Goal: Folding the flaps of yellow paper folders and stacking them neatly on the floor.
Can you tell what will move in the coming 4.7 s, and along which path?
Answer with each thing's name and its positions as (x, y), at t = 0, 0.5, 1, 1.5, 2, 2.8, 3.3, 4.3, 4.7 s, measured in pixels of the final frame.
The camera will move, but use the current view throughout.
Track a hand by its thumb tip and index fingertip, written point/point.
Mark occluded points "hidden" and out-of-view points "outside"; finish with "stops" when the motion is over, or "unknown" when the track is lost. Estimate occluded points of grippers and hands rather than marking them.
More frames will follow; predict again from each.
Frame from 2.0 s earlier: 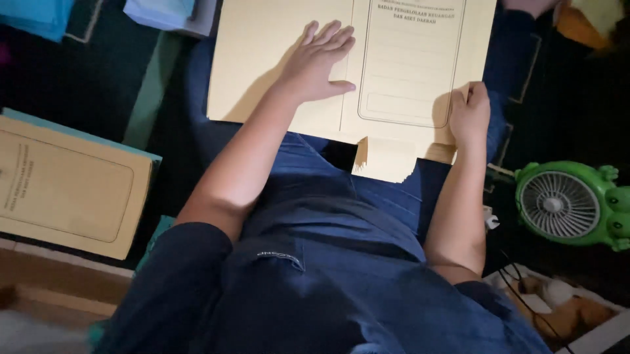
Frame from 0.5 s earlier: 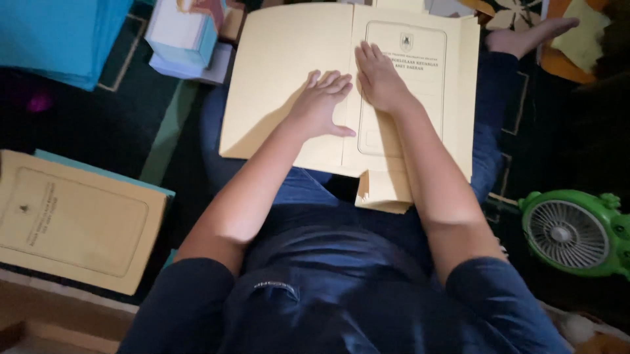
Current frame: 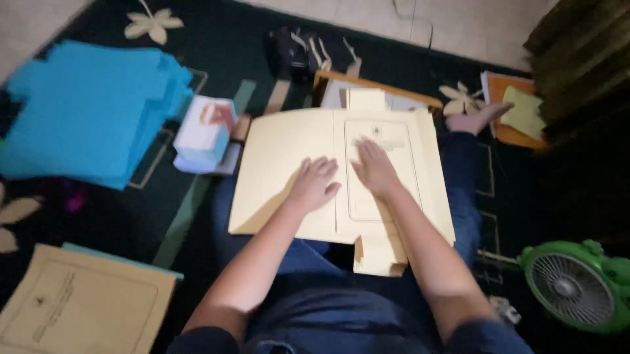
yellow printed paper folder: (380, 175) (381, 179) (380, 171) (385, 172) (385, 172) (381, 166) (354, 160) (341, 172) (345, 171)
left hand: (340, 184)/(339, 166) (346, 193)/(339, 174) (351, 176)/(351, 170) (360, 188)/(357, 182) (367, 196)/(358, 180) (385, 181)/(376, 187) (308, 161)/(309, 160) (334, 187)/(329, 168) (347, 175)/(345, 158)
right hand: (352, 160)/(358, 143) (417, 219)/(439, 209) (427, 205)/(435, 203) (430, 193)/(425, 191) (433, 183)/(436, 180) (378, 205)/(389, 167) (433, 198)/(433, 199) (427, 201)/(428, 204) (428, 201)/(429, 204)

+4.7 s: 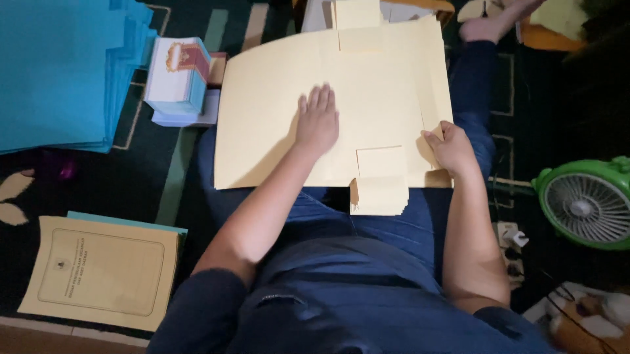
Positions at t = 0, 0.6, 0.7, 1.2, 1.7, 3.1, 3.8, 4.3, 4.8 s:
left hand: (335, 112)/(332, 92) (347, 125)/(337, 98) (348, 149)/(339, 121) (333, 55)/(324, 35) (347, 102)/(342, 81) (346, 102)/(342, 80) (345, 98)/(332, 76) stops
right hand: (428, 132)/(430, 136) (424, 131)/(429, 139) (424, 131)/(429, 138) (425, 133)/(434, 136) (422, 136)/(439, 118) (400, 107)/(417, 86) (394, 88)/(415, 66) (399, 100)/(420, 75) (390, 46)/(412, 25)

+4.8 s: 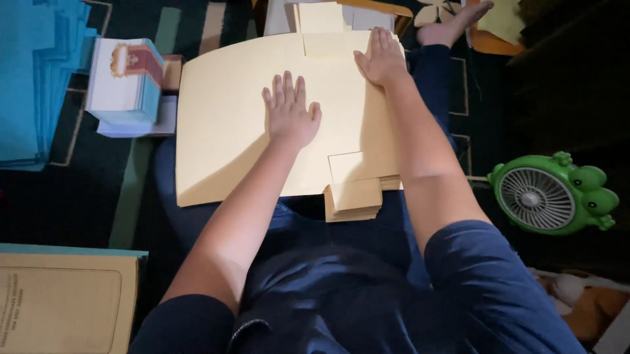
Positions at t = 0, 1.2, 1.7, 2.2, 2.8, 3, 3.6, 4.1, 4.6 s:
right hand: (356, 52)/(375, 31) (370, 138)/(391, 111) (368, 132)/(389, 106) (364, 122)/(386, 96) stops

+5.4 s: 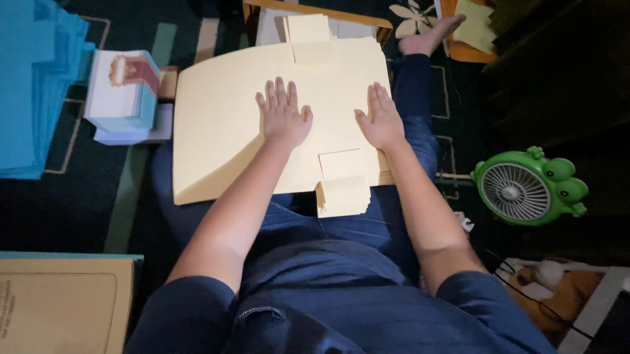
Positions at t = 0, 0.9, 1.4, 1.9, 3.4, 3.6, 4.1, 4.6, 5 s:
yellow printed paper folder: (285, 118) (291, 118) (295, 115) (296, 115) (298, 114) (295, 116) (297, 116) (298, 120) (298, 113)
left hand: (307, 107)/(291, 86) (308, 106)/(292, 82) (316, 138)/(310, 114) (295, 114)/(288, 91) (315, 66)/(307, 41) (323, 64)/(317, 40) (330, 58)/(319, 36) (345, 63)/(336, 41) (324, 58)/(304, 36)
right hand: (355, 109)/(371, 88) (352, 155)/(352, 108) (343, 183)/(355, 128) (322, 158)/(347, 129) (357, 141)/(383, 120) (361, 139)/(389, 118) stops

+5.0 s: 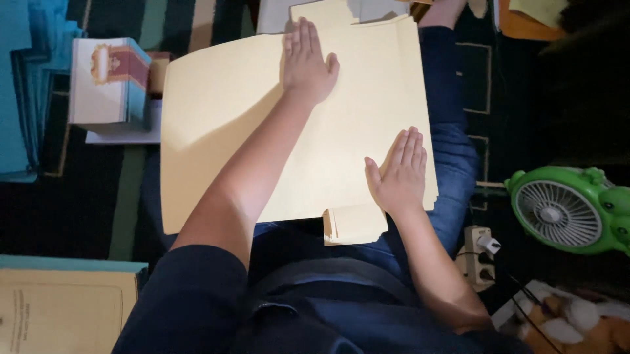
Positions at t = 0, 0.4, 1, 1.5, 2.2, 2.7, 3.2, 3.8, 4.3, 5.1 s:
left hand: (333, 53)/(310, 22) (351, 50)/(345, 15) (326, 142)/(324, 108) (321, 113)/(314, 82) (317, 109)/(311, 80) (316, 109)/(310, 80) (317, 109)/(310, 80) (318, 109)/(311, 80) (300, 104)/(285, 75) (292, 106)/(281, 74)
right hand: (369, 159)/(407, 133) (369, 160)/(406, 133) (327, 175)/(355, 142) (357, 155)/(388, 131) (331, 164)/(350, 133) (353, 150)/(377, 124) (354, 150)/(378, 125) unknown

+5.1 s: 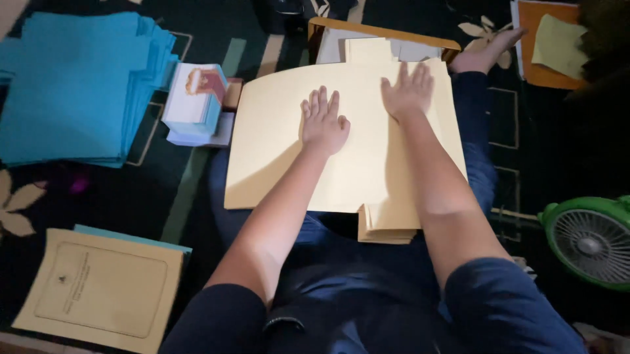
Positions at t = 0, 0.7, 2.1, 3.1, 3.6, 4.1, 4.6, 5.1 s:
yellow printed paper folder: (345, 138) (344, 158) (290, 180) (314, 151) stops
yellow printed paper folder: (100, 289) (100, 289) (100, 289) (110, 290) (57, 289) (171, 156) (428, 116) (405, 133)
left hand: (342, 118)/(335, 94) (344, 131)/(340, 109) (268, 165)/(253, 148) (123, 322)/(92, 337) (21, 313)/(14, 305) (133, 179)/(124, 168) (350, 136)/(341, 116) (355, 156)/(347, 131)
right hand: (382, 80)/(403, 65) (384, 219)/(390, 156) (317, 147)/(325, 119) (219, 272)/(187, 259) (205, 271)/(185, 247) (298, 176)/(296, 149) (464, 167)/(474, 144) (450, 162)/(460, 146)

